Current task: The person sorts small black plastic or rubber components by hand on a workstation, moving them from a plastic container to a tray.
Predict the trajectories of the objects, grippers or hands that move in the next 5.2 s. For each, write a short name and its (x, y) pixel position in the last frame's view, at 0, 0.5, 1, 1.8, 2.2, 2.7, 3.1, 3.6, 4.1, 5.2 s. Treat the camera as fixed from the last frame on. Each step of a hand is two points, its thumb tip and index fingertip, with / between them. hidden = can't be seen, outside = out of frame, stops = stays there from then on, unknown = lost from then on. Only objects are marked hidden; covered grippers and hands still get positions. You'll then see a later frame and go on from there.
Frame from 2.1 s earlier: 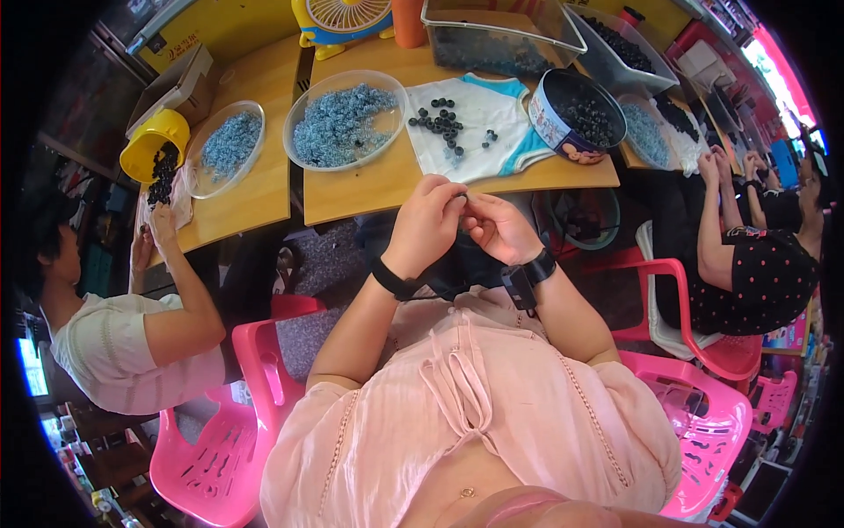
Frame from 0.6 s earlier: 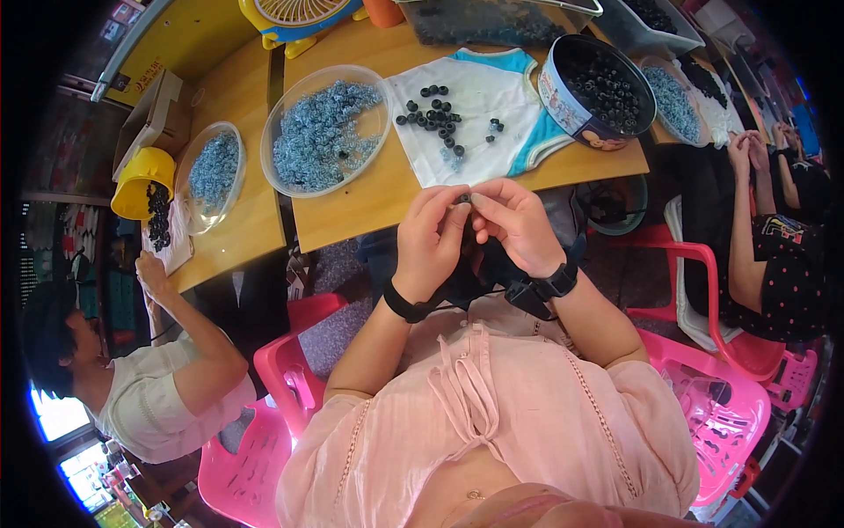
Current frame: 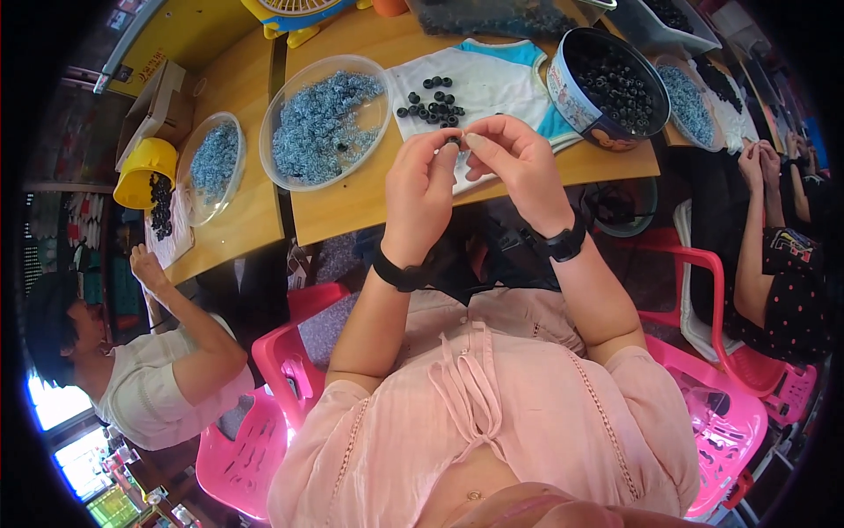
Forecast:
small black round cap: (452, 141) (442, 136) (447, 137) (453, 137) (443, 131) (442, 126) (460, 135) (462, 148) (448, 128) (468, 145)
left hand: (451, 149)/(456, 138) (445, 146)/(443, 132) (431, 151)/(427, 131) (455, 144)/(452, 137) (447, 141)/(442, 131) (445, 136)/(445, 125) (464, 148)/(461, 132) (471, 157)/(470, 140) (449, 137)/(452, 124) (471, 158)/(467, 142)
right hand: (474, 139)/(468, 135) (478, 130)/(473, 123) (469, 154)/(465, 139) (469, 145)/(465, 131) (518, 116)/(515, 108) (524, 125)/(520, 117) (502, 132)/(501, 126) (478, 147)/(473, 140) (502, 130)/(497, 122) (478, 148)/(470, 139)

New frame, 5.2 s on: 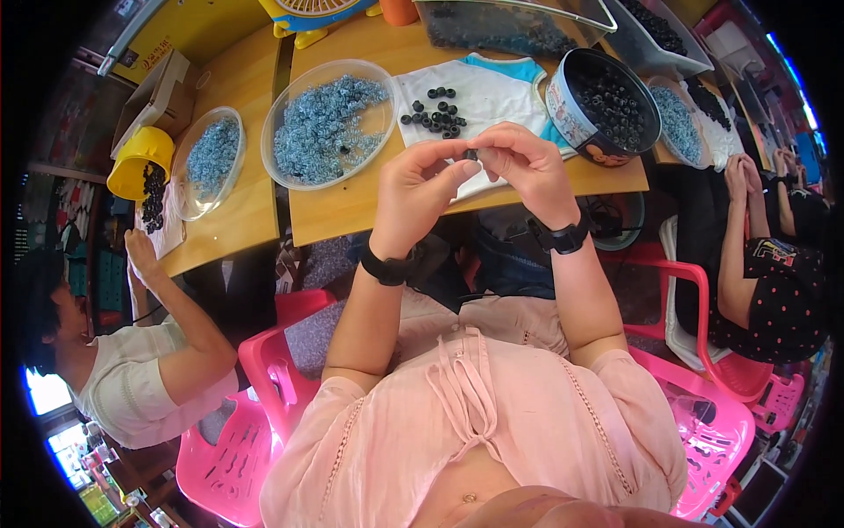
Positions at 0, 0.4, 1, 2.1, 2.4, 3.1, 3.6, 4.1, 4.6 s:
left hand: (473, 167)/(469, 152) (473, 167)/(466, 147) (477, 180)/(474, 156) (426, 136)/(428, 130) (460, 149)/(458, 142) (468, 157)/(465, 149) (465, 156)/(463, 153) (460, 150)/(461, 148) (468, 155)/(465, 146)
right hand: (481, 158)/(474, 148) (483, 153)/(475, 145) (488, 156)/(471, 161) (509, 137)/(501, 129) (496, 143)/(492, 136) (480, 145)/(479, 162) (476, 149)/(477, 159) (492, 150)/(495, 153) (478, 142)/(478, 165)

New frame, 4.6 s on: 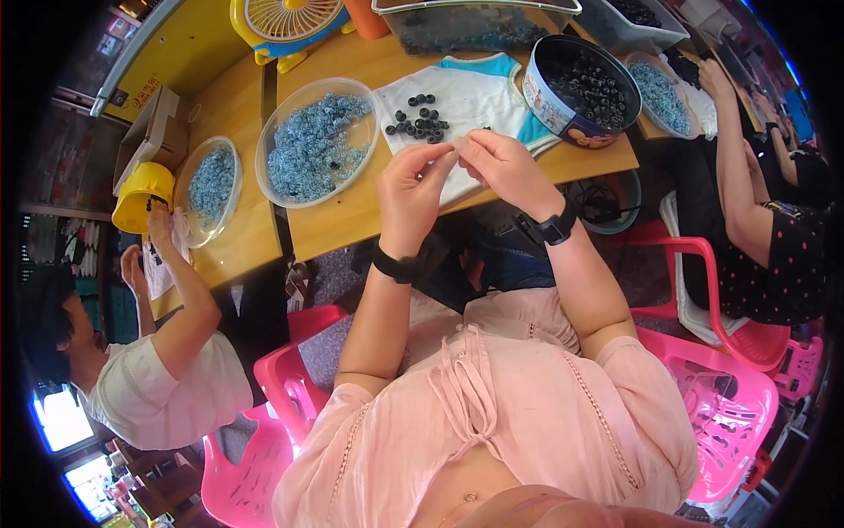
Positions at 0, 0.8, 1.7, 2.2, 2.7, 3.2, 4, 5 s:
left hand: (451, 156)/(448, 147) (444, 155)/(444, 154) (450, 160)/(448, 161) (435, 157)/(445, 177) (435, 153)/(437, 156) (452, 158)/(446, 151) (433, 152)/(438, 163) (426, 148)/(438, 167)
right hand: (459, 142)/(463, 165) (457, 144)/(464, 147) (455, 144)/(460, 172) (450, 158)/(456, 157) (457, 137)/(461, 168) (462, 139)/(468, 169) (449, 149)/(456, 174) (446, 158)/(452, 156)

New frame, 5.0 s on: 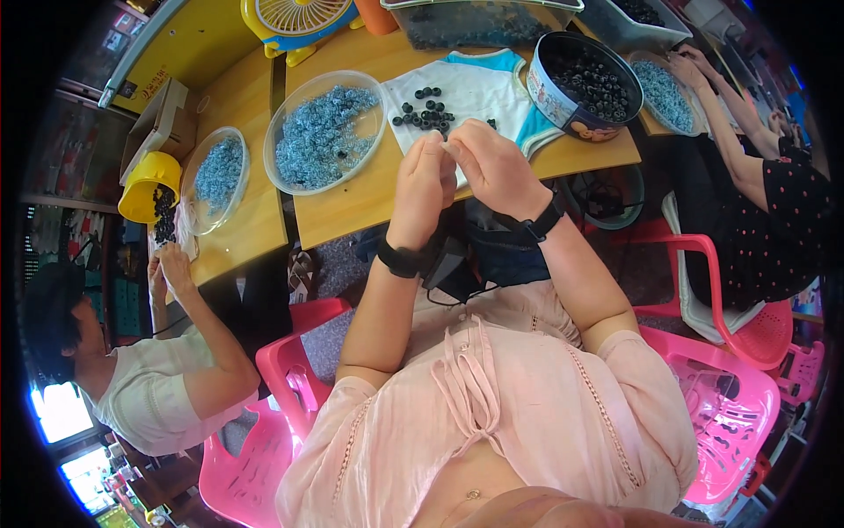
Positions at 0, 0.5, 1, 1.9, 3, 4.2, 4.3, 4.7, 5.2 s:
small black round cap: hidden hidden hidden (436, 132) (447, 137) (453, 144) (452, 144) (419, 124) (420, 125)
left hand: (432, 138)/(443, 156) (433, 135)/(440, 156) (423, 131)/(430, 148) (431, 148)/(426, 138) (446, 147)/(444, 133) (450, 157)/(451, 140) (449, 156)/(449, 140) (412, 130)/(418, 117) (413, 130)/(422, 116)
right hand: (450, 147)/(457, 145) (454, 148)/(453, 138) (475, 137)/(476, 133) (450, 139)/(448, 135) (470, 146)/(471, 143) (464, 142)/(464, 149) (465, 139)/(464, 146) (455, 117)/(454, 111) (464, 114)/(467, 109)

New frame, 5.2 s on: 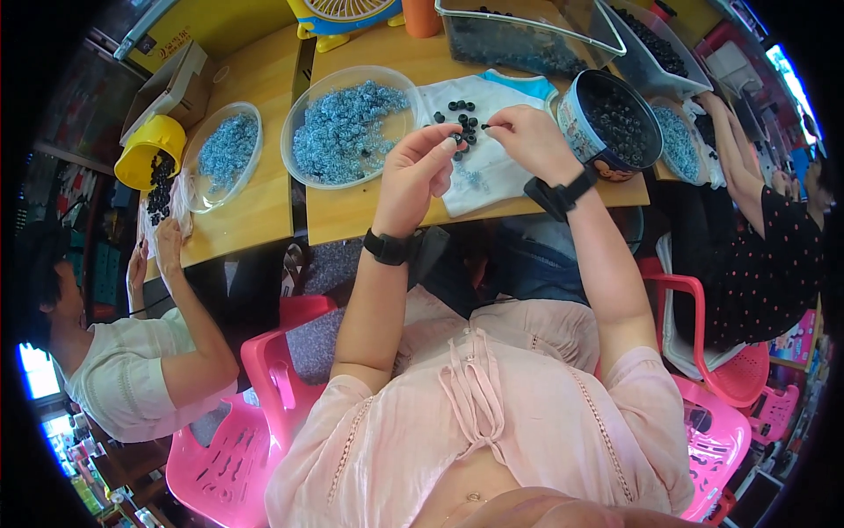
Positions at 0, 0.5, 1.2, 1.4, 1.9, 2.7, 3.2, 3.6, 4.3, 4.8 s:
small black round cap: (456, 137) (469, 148) (484, 153) (481, 152) (485, 156) (486, 155) (489, 159) (500, 174) (537, 149) hidden
small black pin insert: (485, 127) (491, 147) (492, 151) (495, 152) (495, 155) hidden hidden hidden hidden hidden
left hand: (449, 141)/(458, 128) (461, 149)/(471, 140) (486, 166)/(486, 146) (485, 165)/(485, 144) (488, 169)/(488, 146) (483, 164)/(491, 143) (486, 167)/(494, 145) (502, 184)/(511, 159) (500, 184)/(512, 161) (429, 499)/(510, 462)
right hand: (494, 133)/(496, 128) (496, 152)/(493, 150) (499, 155)/(491, 148) (504, 157)/(496, 145) (503, 161)/(497, 149) (505, 161)/(501, 148) (505, 163)/(497, 150) (514, 171)/(493, 164) (556, 147)/(545, 147) (511, 144)/(502, 127)

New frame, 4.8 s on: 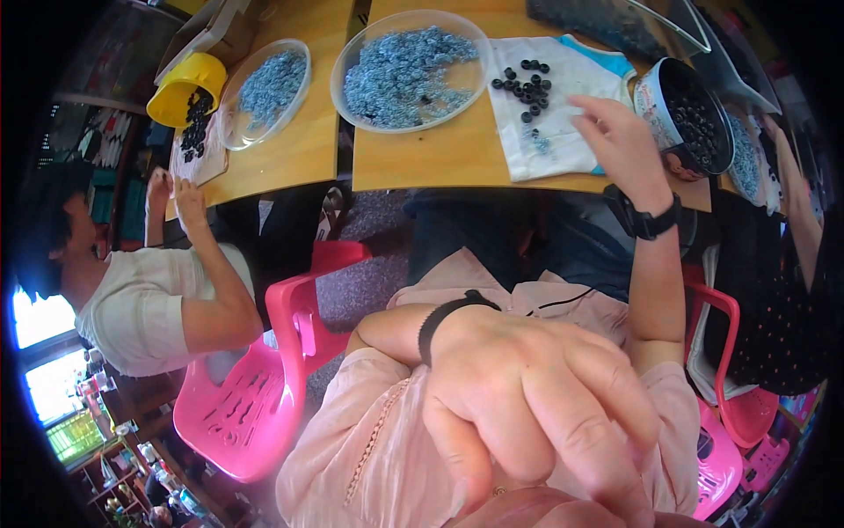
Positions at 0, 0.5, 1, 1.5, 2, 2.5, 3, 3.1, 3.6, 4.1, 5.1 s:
small black round cap: (535, 110) (543, 111) (570, 133) (528, 105) (516, 99) (519, 100) (489, 86) (499, 89) (552, 122) (554, 127) (539, 110)
left hand: (459, 518)/(544, 477) (472, 464)/(525, 405) (563, 142)/(569, 118) (523, 113)/(534, 98) (504, 101)/(525, 85) (504, 97)/(526, 95) (474, 87)/(492, 74) (480, 89)/(500, 76) (535, 115)/(557, 113) (536, 116)/(551, 134) (526, 115)/(543, 101)
right hand: (583, 117)/(575, 98) (550, 116)/(543, 105) (578, 129)/(561, 133) (550, 158)/(551, 150) (561, 152)/(561, 149) (564, 144)/(562, 142) (527, 161)/(525, 156) (525, 160)/(524, 154) (567, 136)/(564, 124) (562, 136)/(563, 121) (598, 124)/(591, 113)

